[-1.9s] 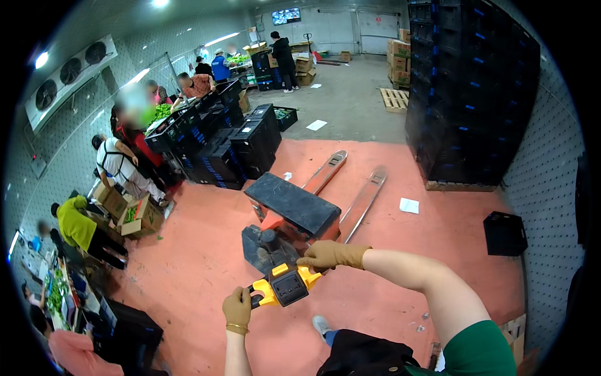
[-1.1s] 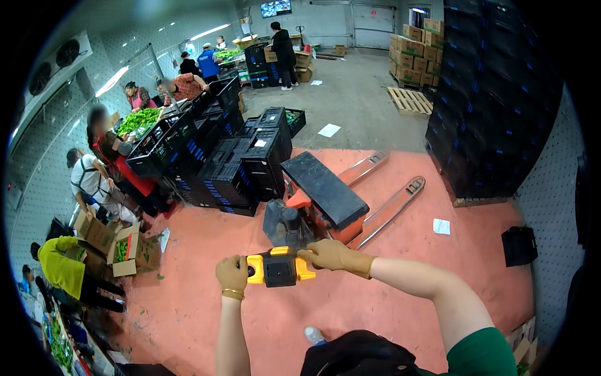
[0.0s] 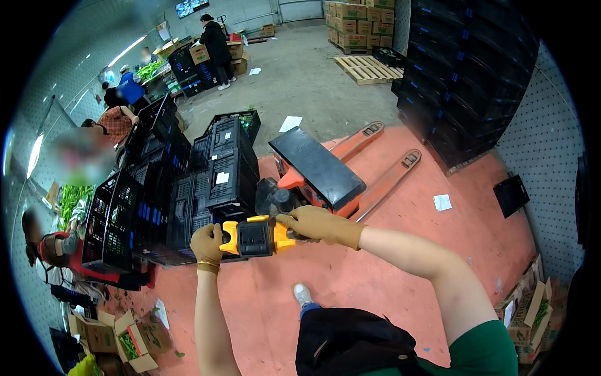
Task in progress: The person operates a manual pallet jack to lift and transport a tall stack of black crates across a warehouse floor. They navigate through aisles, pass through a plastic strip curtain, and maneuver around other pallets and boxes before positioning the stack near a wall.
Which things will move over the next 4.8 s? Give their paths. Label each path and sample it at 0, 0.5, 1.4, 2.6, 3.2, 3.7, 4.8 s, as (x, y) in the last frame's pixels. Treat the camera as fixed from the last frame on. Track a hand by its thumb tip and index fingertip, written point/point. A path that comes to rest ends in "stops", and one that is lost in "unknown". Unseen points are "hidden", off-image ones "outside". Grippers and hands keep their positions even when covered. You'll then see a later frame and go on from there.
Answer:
orange pallet jack with black and yellow handle: (312, 183) (305, 149) (307, 123) (315, 99) (312, 95) (324, 100) (375, 112)
left hand: (217, 224)/(216, 234) (215, 164)/(213, 172) (221, 105)/(218, 112) (217, 93)/(218, 92) (215, 91)/(218, 89) (230, 85)/(233, 84) (297, 69)/(298, 70)
right hand: (280, 217)/(296, 232) (260, 158)/(275, 174) (258, 97)/(265, 112) (208, 112)/(205, 116) (217, 104)/(214, 107) (221, 99)/(218, 101) (283, 79)/(280, 87)

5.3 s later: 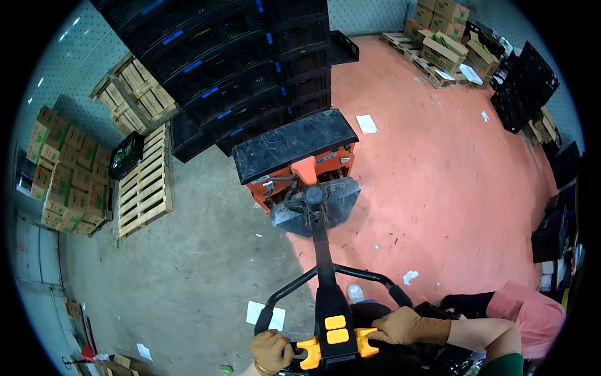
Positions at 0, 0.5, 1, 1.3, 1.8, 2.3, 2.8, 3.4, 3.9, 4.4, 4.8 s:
orange pallet jack with black and yellow handle: (302, 169) (303, 159) (300, 135) (300, 133) (299, 133) (291, 122) (289, 126) (289, 126) (289, 126) (289, 126) (284, 109)
left hand: (289, 344)/(287, 344) (240, 312)/(242, 313) (312, 267)/(308, 272) (307, 256)/(303, 260) (295, 243)/(291, 249) (294, 192)/(292, 195) (285, 157)/(276, 141) (329, 253)/(330, 252) (332, 248)/(329, 241) (236, 198)/(228, 195) (261, 87)/(263, 103)
right hand: (367, 338)/(377, 330) (316, 326)/(332, 327) (381, 252)/(389, 247) (378, 238)/(378, 236) (361, 223)/(374, 226) (355, 166)/(370, 175) (387, 106)/(386, 94) (369, 209)/(365, 208) (357, 226)/(352, 223) (413, 111)/(409, 117) (340, 58)/(348, 71)

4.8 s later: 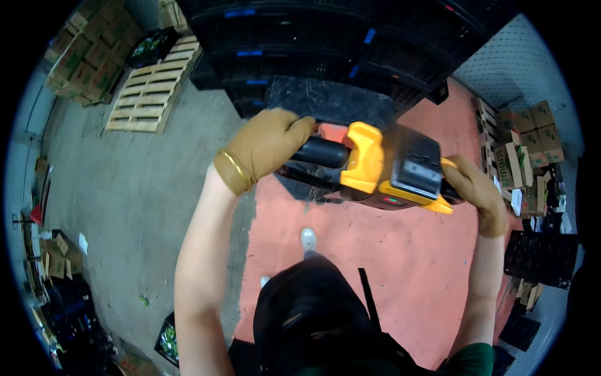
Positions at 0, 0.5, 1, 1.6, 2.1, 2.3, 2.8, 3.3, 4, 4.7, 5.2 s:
orange pallet jack with black and yellow handle: (329, 136) (328, 155) (335, 138) (337, 133) (338, 121) (339, 127) (335, 132) (329, 134) (335, 132) (344, 141) (338, 136)
tall stack of black crates on a pallet: (333, 42) (333, 42) (333, 42) outside outside outside outside outside outside outside outside
left hand: (311, 118)/(301, 137) (288, 305)/(280, 305) (282, 300)/(272, 301) (275, 291)/(265, 292) (275, 280)/(266, 280) (275, 282)/(266, 281) (272, 284)/(264, 283) (264, 282)/(256, 282) (267, 284)/(257, 284) (245, 274)/(234, 275) (239, 274)/(230, 278)
right hand: (445, 154)/(437, 168) (355, 319)/(363, 320) (314, 307)/(324, 311) (299, 304)/(312, 299) (298, 298)/(315, 296) (298, 296)/(310, 292) (294, 301)/(308, 297) (286, 301)/(301, 296) (286, 303)/(303, 300) (274, 302)/(287, 298) (269, 304)/(284, 300)

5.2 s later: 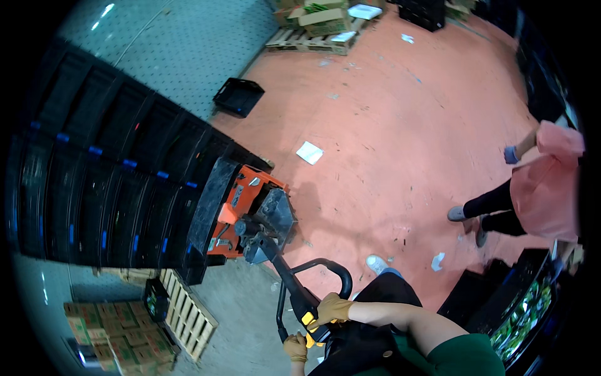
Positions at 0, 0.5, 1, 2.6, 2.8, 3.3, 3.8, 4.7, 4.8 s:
orange pallet jack with black and yellow handle: (237, 214) (224, 230) (222, 235) (227, 246) (232, 244) (222, 246) (231, 241) (254, 293) (251, 296)
tall stack of black crates on a pallet: (108, 177) (131, 207) (140, 211) (110, 207) (111, 205) (112, 211) (128, 192) (123, 222) (120, 226)
left hand: (302, 332)/(305, 340) (315, 324)/(317, 330) (317, 319)/(320, 326) (332, 300)/(336, 306) (335, 296)/(336, 302) (334, 307)/(337, 312) (337, 325)/(338, 331) outside/(316, 375) outside/(311, 375)
right hand: (313, 329)/(333, 314) (329, 320)/(350, 302) (331, 313)/(354, 295) (376, 261)/(374, 257) (378, 255)/(376, 250) (381, 263)/(381, 260) (388, 291)/(387, 286) (361, 366)/(363, 361) (357, 370)/(359, 364)

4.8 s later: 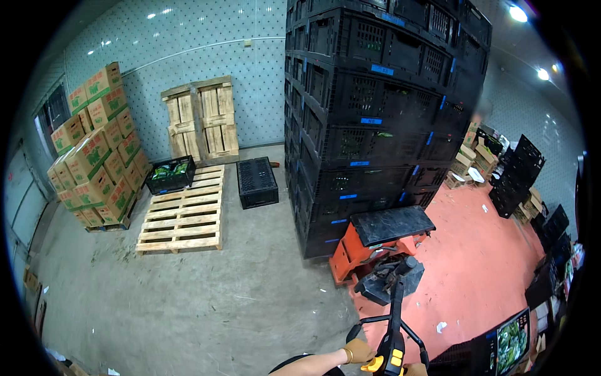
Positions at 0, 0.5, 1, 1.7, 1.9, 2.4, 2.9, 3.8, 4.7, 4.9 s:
orange pallet jack with black and yellow handle: (387, 250) (381, 258) (373, 264) (348, 280) (341, 296) (294, 327) (239, 340) (156, 347) (89, 320) (82, 312)
tall stack of black crates on a pallet: (377, 122) (370, 144) (366, 160) (362, 123) (371, 114) (352, 120) (291, 158) (171, 237) (71, 241) (61, 238)
left hand: (374, 355)/(364, 356) (357, 353)/(349, 353) (333, 357)/(322, 356) (268, 350)/(266, 346) (255, 354)/(251, 347) (203, 360)/(204, 357) (167, 355)/(168, 350) (111, 344)/(116, 343) (77, 310)/(79, 309) (70, 310)/(74, 310)
right hand: (399, 369)/(400, 366) outside outside outside outside outside outside outside (77, 339)/(79, 343) (71, 338)/(73, 340)

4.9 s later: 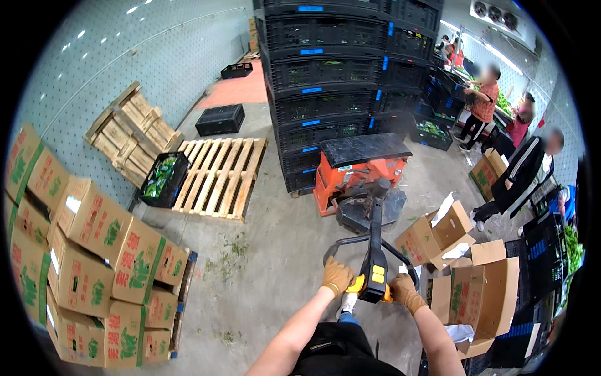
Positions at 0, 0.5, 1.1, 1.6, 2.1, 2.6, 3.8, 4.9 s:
orange pallet jack with black and yellow handle: (364, 177) (362, 222) (350, 288) (301, 355) outside outside outside hidden
tall stack of black crates on a pallet: (338, 75) (352, 102) (342, 153) (291, 264) outside hidden hidden hidden
left hand: (353, 270)/(347, 273) (324, 320)/(318, 320) (287, 374)/(285, 372) outside outside outside unknown
right hand: (391, 291)/(392, 288) (364, 339)/(366, 337) outside outside outside outside unknown

